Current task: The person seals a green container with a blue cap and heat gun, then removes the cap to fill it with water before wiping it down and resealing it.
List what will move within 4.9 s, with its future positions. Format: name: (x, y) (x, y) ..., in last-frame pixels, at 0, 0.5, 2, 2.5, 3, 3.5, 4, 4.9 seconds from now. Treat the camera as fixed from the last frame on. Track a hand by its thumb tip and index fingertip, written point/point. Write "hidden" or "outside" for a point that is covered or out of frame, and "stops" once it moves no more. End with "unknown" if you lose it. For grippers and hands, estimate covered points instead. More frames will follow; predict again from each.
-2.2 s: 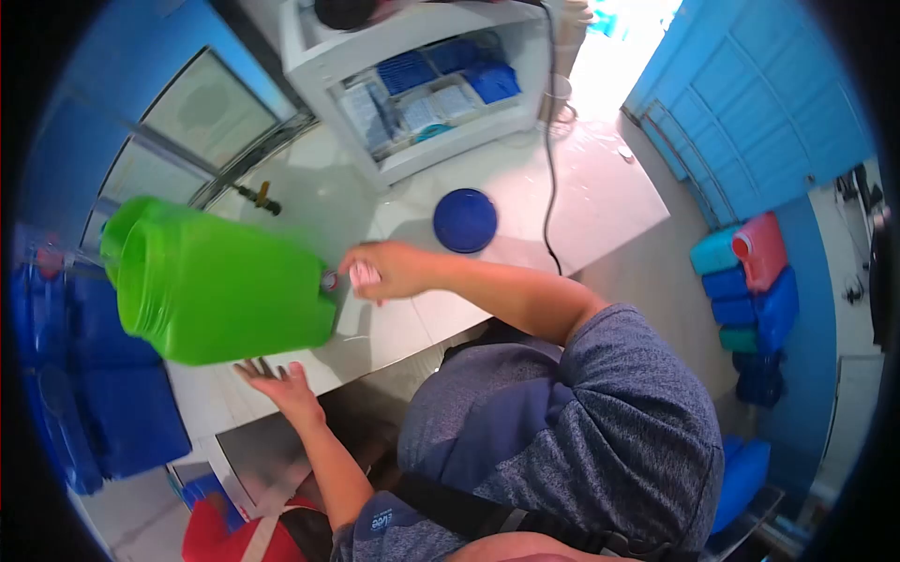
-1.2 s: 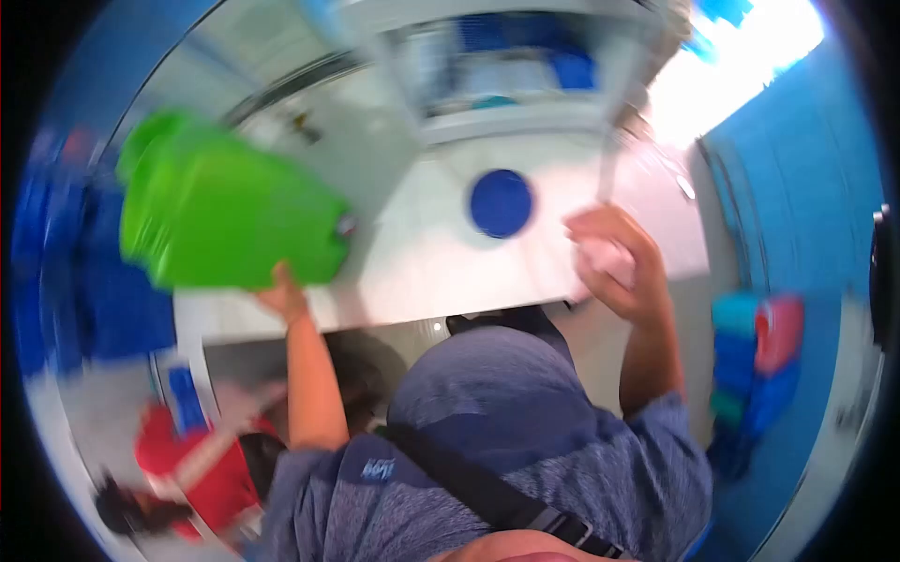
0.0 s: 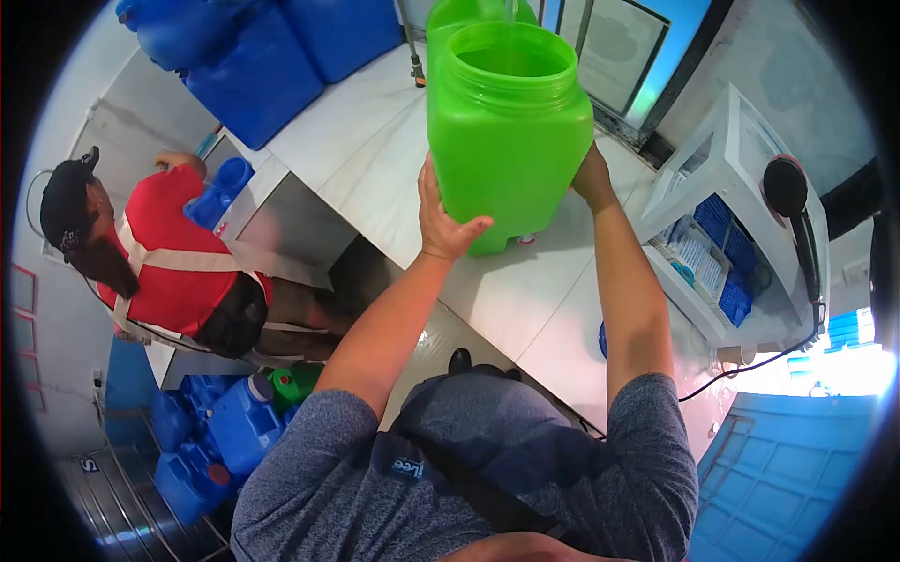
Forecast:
pink cloth: hidden hidden (598, 386) (602, 314) hidden hidden hidden (641, 280)
left hand: (497, 224)/(433, 155) (493, 223)/(451, 164) (528, 232)/(538, 247) (542, 234)/(543, 252) (501, 197)/(427, 144) (507, 199)/(422, 130) (514, 200)/(435, 130) (519, 202)/(450, 130)
right hand: (561, 151)/(577, 126) (563, 141)/(560, 123) (597, 393)/(603, 364) (605, 326)/(608, 305) (579, 181)/(585, 155) (567, 144)/(578, 130) (570, 162)/(574, 146) (639, 278)/(655, 268)

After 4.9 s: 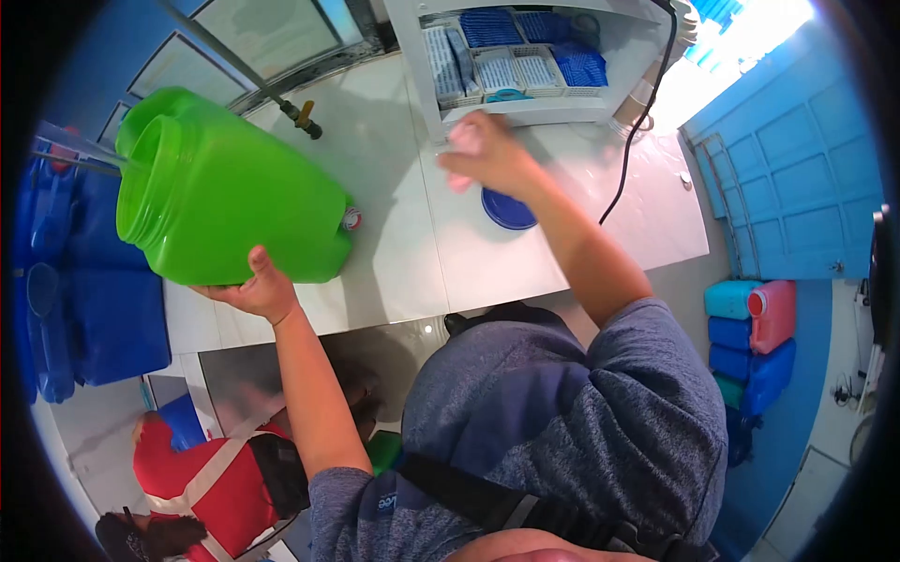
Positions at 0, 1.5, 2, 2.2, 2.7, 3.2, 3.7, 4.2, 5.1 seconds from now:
green plastic water container: (232, 194) (283, 173) stops
pink cloth: (464, 148) (557, 99) stops
left hand: (256, 249)/(186, 257) (516, 319)/(501, 309) (751, 269)/(743, 250) (749, 226)/(738, 212) (725, 133)/(710, 125) (691, 113)/(674, 112) (671, 56)/(658, 55) (702, 116)/(693, 122) (757, 314)/(752, 320)
right hand: (447, 154)/(460, 128) (647, 430)/(648, 432) (726, 313)/(725, 310) (748, 314)/(747, 313) (753, 244)/(751, 246) (730, 107)/(729, 109) (724, 115)/(723, 119) (707, 86)/(707, 89) (738, 239)/(729, 242)

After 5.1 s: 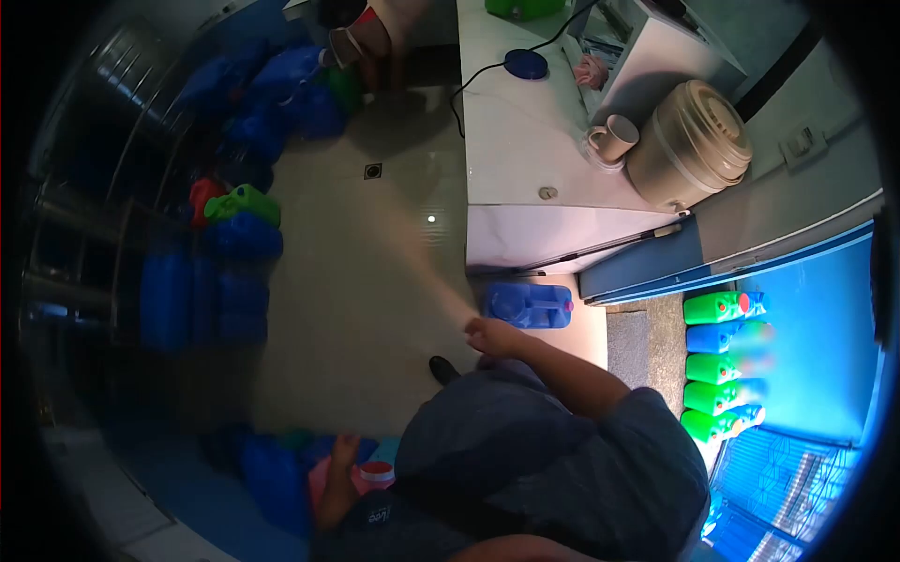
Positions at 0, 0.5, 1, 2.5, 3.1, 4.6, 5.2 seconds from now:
green plastic water container: (523, 7) (523, 7) (523, 7) outside (545, 4) (560, 1) outside
pink cloth: (591, 70) (591, 70) (591, 70) (591, 70) (596, 67) outside outside
left hand: (359, 433)/(354, 430) (290, 318)/(285, 318) (281, 212)/(277, 218) outside outside outside outside
right hand: (473, 342)/(471, 332) (363, 60)/(364, 47) outside outside (583, 50)/(601, 50) outside outside

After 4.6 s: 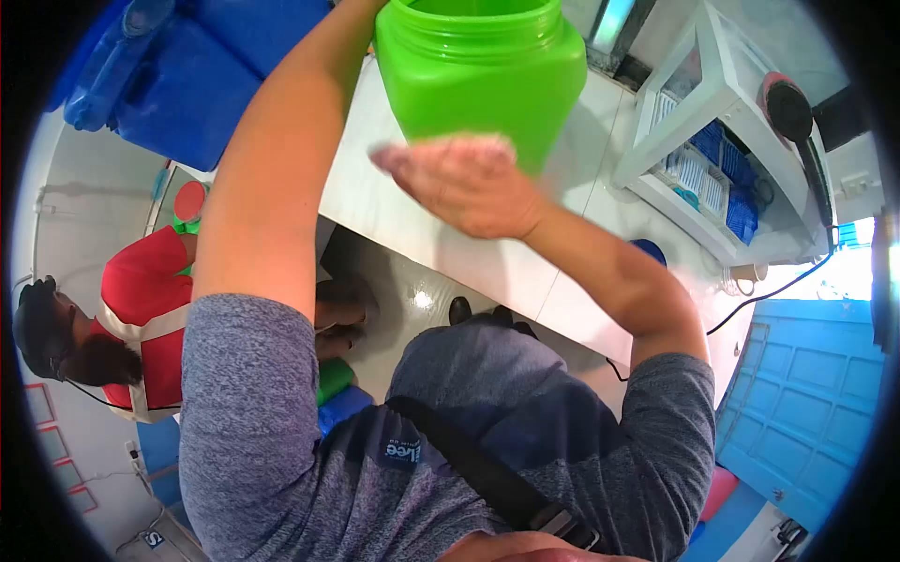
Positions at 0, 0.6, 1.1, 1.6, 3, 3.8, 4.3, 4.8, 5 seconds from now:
green plastic water container: (478, 77) (529, 28) (468, 90) (474, 79) (476, 98) (470, 86) (476, 82) stops
pink cloth: (457, 149) (466, 31) (515, 193) (587, 126) (485, 195) (552, 164) (556, 60) outside (535, 57)
right hand: (443, 205)/(415, 187) (437, 126)/(403, 85) (543, 176)/(534, 167) (577, 163)/(605, 144) (486, 219)/(470, 200) (553, 163)/(540, 161) (581, 78)/(545, 83) (580, 5)/(549, 23) (532, 70)/(512, 73)

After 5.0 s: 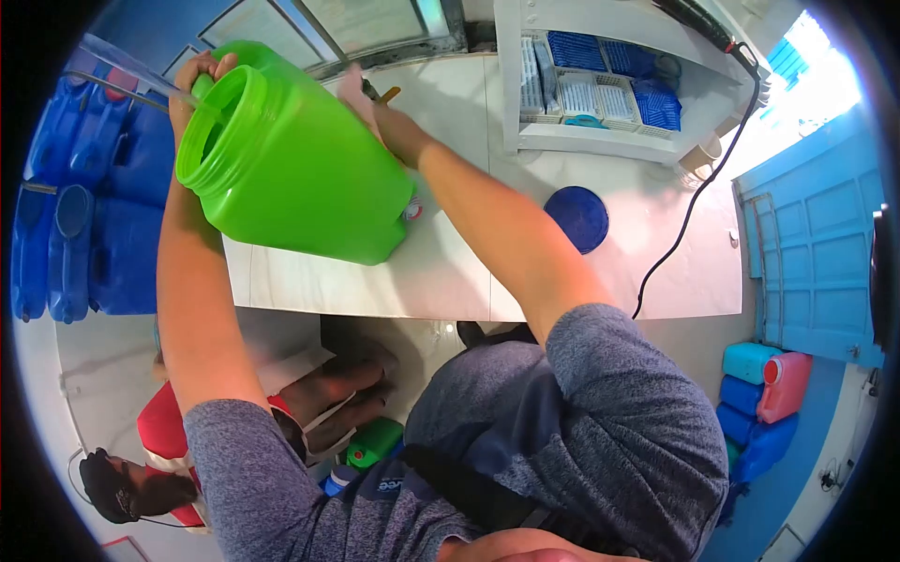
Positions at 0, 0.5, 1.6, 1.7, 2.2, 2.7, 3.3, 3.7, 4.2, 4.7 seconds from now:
green plastic water container: (292, 157) (282, 162) (297, 160) (296, 158) (288, 168) (262, 140) (300, 158) (325, 138) (309, 152) (309, 161)
pink cloth: (356, 93) (344, 115) hidden hidden (260, 60) (239, 214) (224, 230) (331, 259) (336, 257) (200, 115)
left hand: (233, 57)/(222, 77) (231, 56)/(222, 70) (218, 58)/(217, 72) (203, 61)/(215, 68) (201, 96)/(184, 79) (244, 329)/(201, 295) (186, 190)/(217, 159) (335, 224)/(324, 221) (345, 239)/(279, 226) (187, 99)/(211, 96)
right hand: (345, 112)/(343, 121) (339, 114)/(331, 138) (374, 86)/(383, 95) (383, 86)/(389, 95) (258, 59)/(244, 72) (242, 265)/(223, 247) (371, 92)/(362, 72) (366, 111)/(372, 80) (362, 121)/(355, 132) (372, 125)/(372, 126)

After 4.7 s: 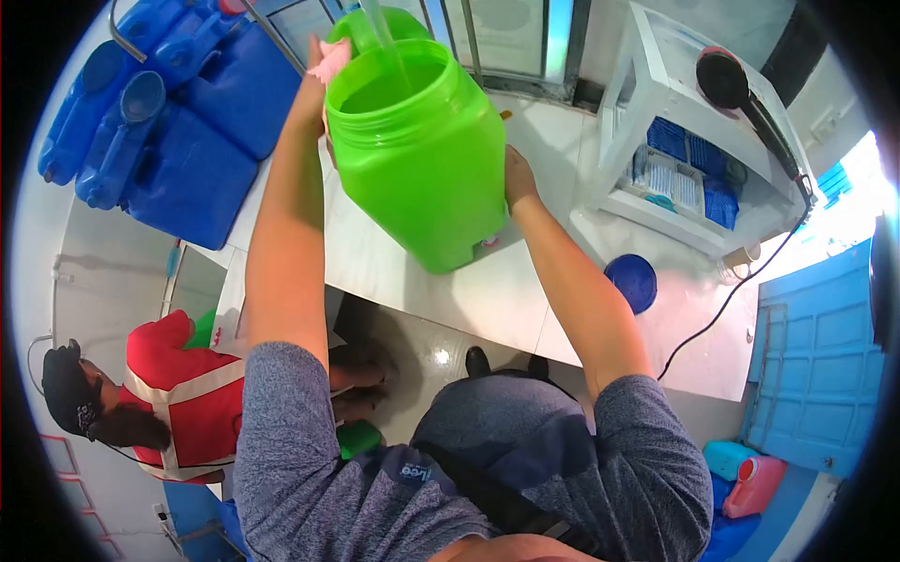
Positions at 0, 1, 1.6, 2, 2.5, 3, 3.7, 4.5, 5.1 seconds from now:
pink cloth: (332, 62) (547, 214) (698, 298) (737, 346) (679, 270) (647, 258) (684, 250) (670, 261) (609, 283)
round blue cap: (630, 282) (630, 282) hidden hidden hidden (643, 214) (659, 287) (637, 262) (570, 248)
left hand: (327, 40)/(348, 49) (416, 264)/(390, 225) (595, 290)/(590, 244) (650, 289)/(642, 261) (647, 231)/(677, 252) (594, 204)/(648, 212) (626, 291)/(680, 241) (650, 312)/(640, 230) (608, 333)/(637, 285)
right hand: (488, 142)/(482, 143) (543, 221)/(542, 196) (712, 301)/(704, 262) (733, 349)/(740, 312) (644, 307)/(656, 259) (623, 298)/(622, 263) (646, 256)/(659, 207) (641, 251)/(638, 225) (604, 291)/(605, 276)

